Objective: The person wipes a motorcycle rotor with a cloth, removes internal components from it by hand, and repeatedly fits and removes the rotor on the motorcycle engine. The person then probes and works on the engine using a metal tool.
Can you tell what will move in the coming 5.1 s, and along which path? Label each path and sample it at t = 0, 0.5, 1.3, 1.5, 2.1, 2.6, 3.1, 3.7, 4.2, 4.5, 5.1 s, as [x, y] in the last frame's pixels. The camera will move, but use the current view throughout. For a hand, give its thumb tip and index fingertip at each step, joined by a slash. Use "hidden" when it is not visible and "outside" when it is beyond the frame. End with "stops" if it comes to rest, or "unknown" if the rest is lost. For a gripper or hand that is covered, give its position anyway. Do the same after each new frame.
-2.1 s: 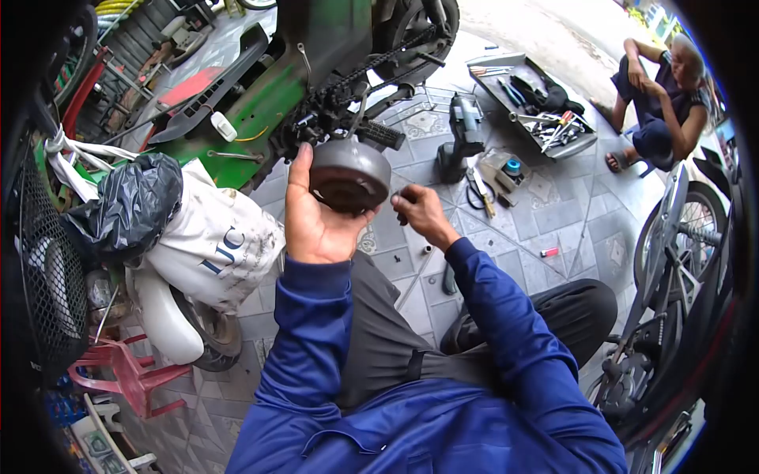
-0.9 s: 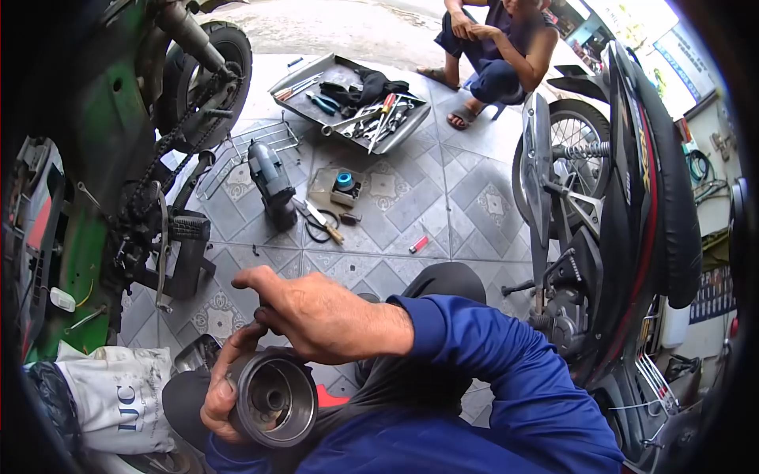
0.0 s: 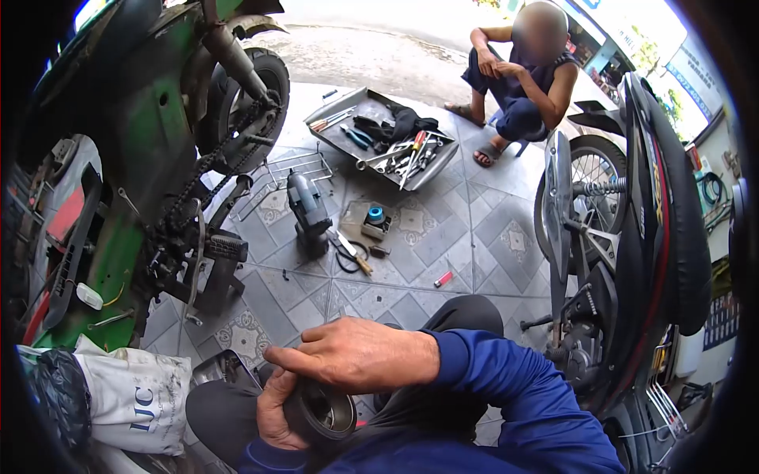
round metal flywheel rotor: [320, 409] [312, 400] [295, 386] [290, 387] [291, 390] [290, 389] [295, 402] [297, 398] [299, 397] [298, 405] [335, 402]
left hand: [285, 364]/[307, 348] [264, 362]/[282, 350] [245, 360]/[258, 353] [242, 359]/[256, 354] [243, 362]/[256, 359] [238, 361]/[250, 356] [239, 365]/[248, 366] [247, 360]/[250, 362] [205, 364]/[196, 357] [58, 263]/[65, 226] [298, 336]/[287, 338]
right hand: [315, 380]/[282, 351] [313, 389]/[281, 331] [320, 432]/[293, 372] [314, 429]/[290, 374] [314, 430]/[287, 380] [321, 424]/[289, 380] [329, 430]/[300, 386] [326, 429]/[300, 381] [324, 428]/[303, 386] [324, 432]/[308, 394] [378, 400]/[325, 379]

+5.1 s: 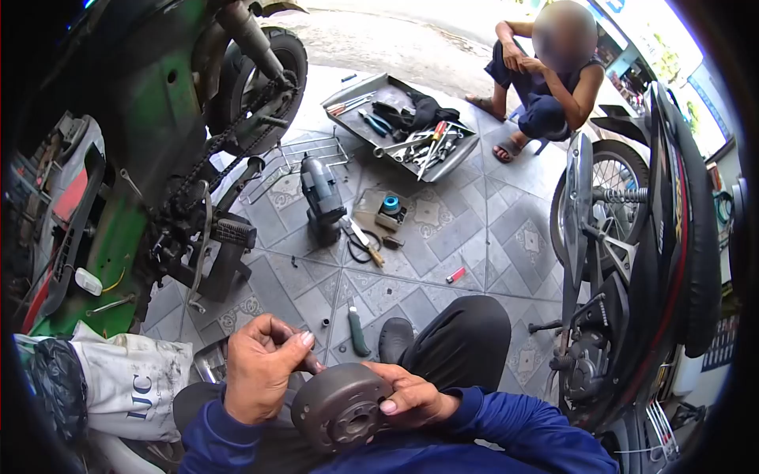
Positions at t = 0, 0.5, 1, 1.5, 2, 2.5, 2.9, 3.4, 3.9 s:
round metal flywheel rotor: [342, 408] [344, 411] [335, 395] [333, 385] [357, 360] [274, 369] [171, 284] [158, 263] [158, 264]
left hand: [306, 336]/[294, 338] [314, 340]/[315, 339] [311, 340]/[326, 330] [304, 333]/[317, 327] [323, 330]/[334, 318] [153, 355]/[152, 338] [120, 372]/[113, 360] [121, 362]/[118, 348] [121, 358]/[121, 342]
right hand: [388, 408]/[332, 382] [391, 410]/[334, 384] [379, 395]/[329, 363] [364, 376]/[331, 354] [376, 348]/[345, 338] [308, 377]/[266, 337] [161, 316]/[177, 249] [157, 290]/[163, 233] [157, 287]/[163, 231]

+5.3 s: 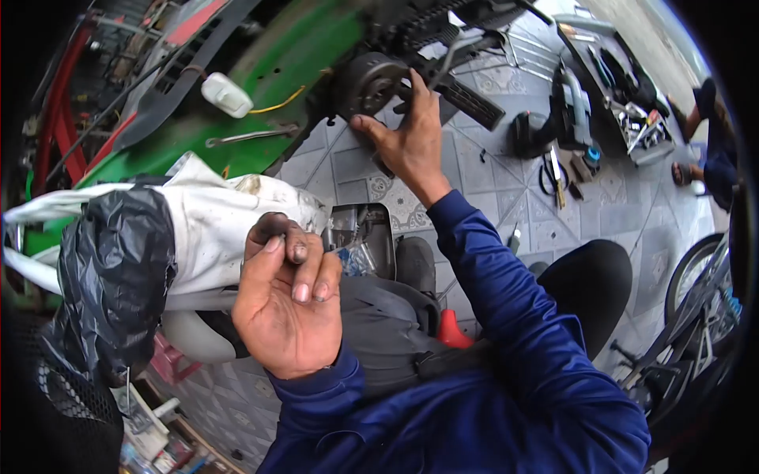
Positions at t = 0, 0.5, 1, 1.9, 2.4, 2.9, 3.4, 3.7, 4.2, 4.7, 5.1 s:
round metal flywheel rotor: [370, 87] [404, 89] [400, 88] [357, 98] [337, 101] [372, 159] [563, 247] [489, 272] [456, 282] [459, 278] [465, 271]
left hand: [267, 244]/[281, 215] [286, 219]/[297, 191] [288, 216]/[298, 186] [275, 244]/[286, 212] [283, 252]/[302, 220] [288, 250]/[307, 218] [371, 171]/[381, 150] [383, 188]/[397, 167] [370, 121]/[381, 124] [357, 104]/[365, 108] [377, 122]/[382, 127]
right hand: [360, 119]/[409, 72] [361, 123]/[408, 74] [351, 114]/[404, 88] [356, 123]/[375, 61] [349, 120]/[366, 54] [380, 194]/[465, 68] [599, 184]/[518, 160] [502, 228]/[477, 230] [443, 258]/[443, 265] [453, 254]/[470, 254] [396, 141]/[394, 150]

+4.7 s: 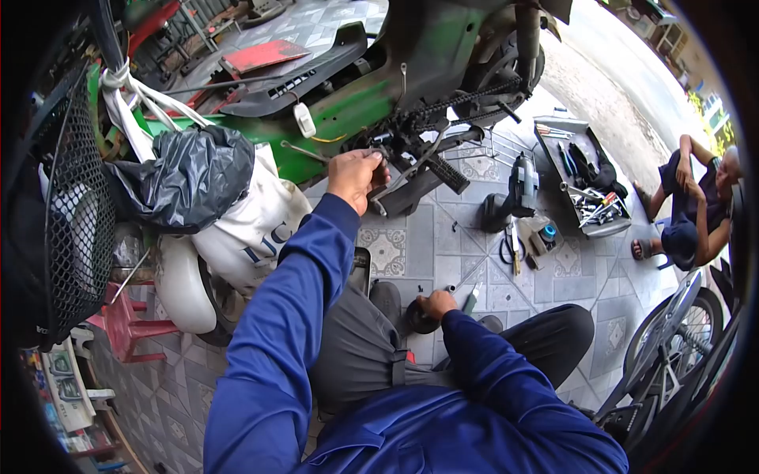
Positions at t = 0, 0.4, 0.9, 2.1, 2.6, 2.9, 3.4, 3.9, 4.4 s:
left hand: [377, 153]/[381, 156] [384, 172]/[386, 176] [380, 165]/[383, 166] [371, 182]/[372, 151] [368, 187]/[372, 147] [365, 191]/[372, 148] [363, 187]/[370, 149] [369, 185]/[373, 148] [379, 187]/[378, 148]
right hand: [418, 299]/[432, 304] [394, 183]/[391, 190] [390, 159]/[389, 164] [378, 146]/[389, 152] [383, 147]/[391, 152] [386, 146]/[391, 146] [381, 153]/[384, 150] [380, 151]/[388, 153] [389, 155]/[392, 155]

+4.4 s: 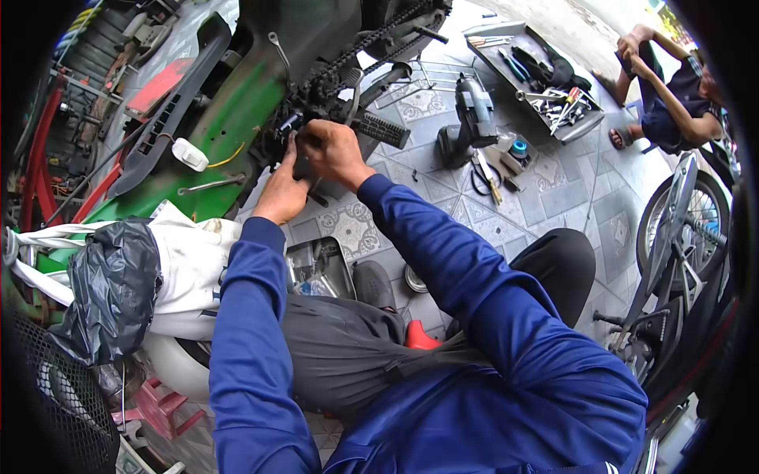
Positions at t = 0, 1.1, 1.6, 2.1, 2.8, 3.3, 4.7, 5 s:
metal T-handle socket wrench: hidden hidden [559, 119] [551, 133] [486, 223] [353, 184] [344, 187] [346, 183]
left hand: [307, 178]/[291, 135] [295, 139]/[290, 134] [293, 150]/[284, 141] [295, 164]/[284, 141] [287, 184]/[289, 136] [286, 184]/[287, 142] [291, 183]/[285, 138] [293, 184]/[285, 138]
right hand: [301, 141]/[306, 138] [562, 190]/[563, 190] [558, 117]/[558, 120] [584, 110]/[586, 118] [500, 219]/[465, 245] [370, 213]/[373, 237] [357, 211]/[363, 230] [359, 208]/[364, 227]

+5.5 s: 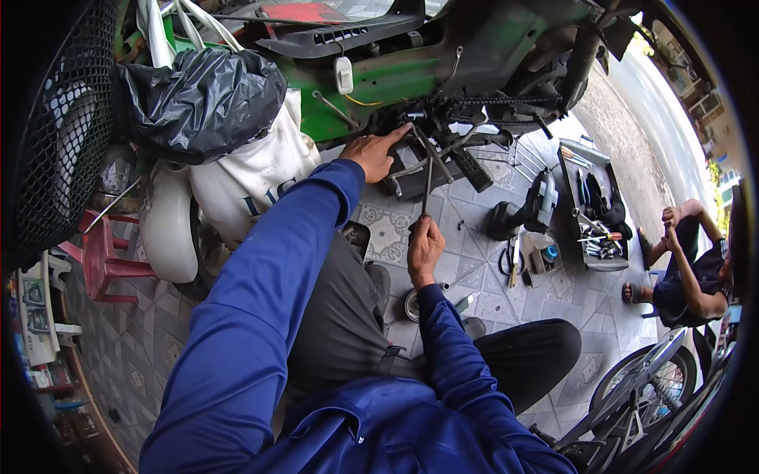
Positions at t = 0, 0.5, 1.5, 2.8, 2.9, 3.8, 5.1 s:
metal T-handle socket wrench: [427, 190] [427, 188] [434, 189] [437, 167] [437, 161] [432, 163] [578, 206]
right hand: [426, 214]/[417, 232] [427, 212]/[417, 230] [435, 217]/[419, 234] [436, 218]/[446, 193] [445, 218]/[448, 187] [446, 214]/[439, 187] [578, 285]/[586, 257]

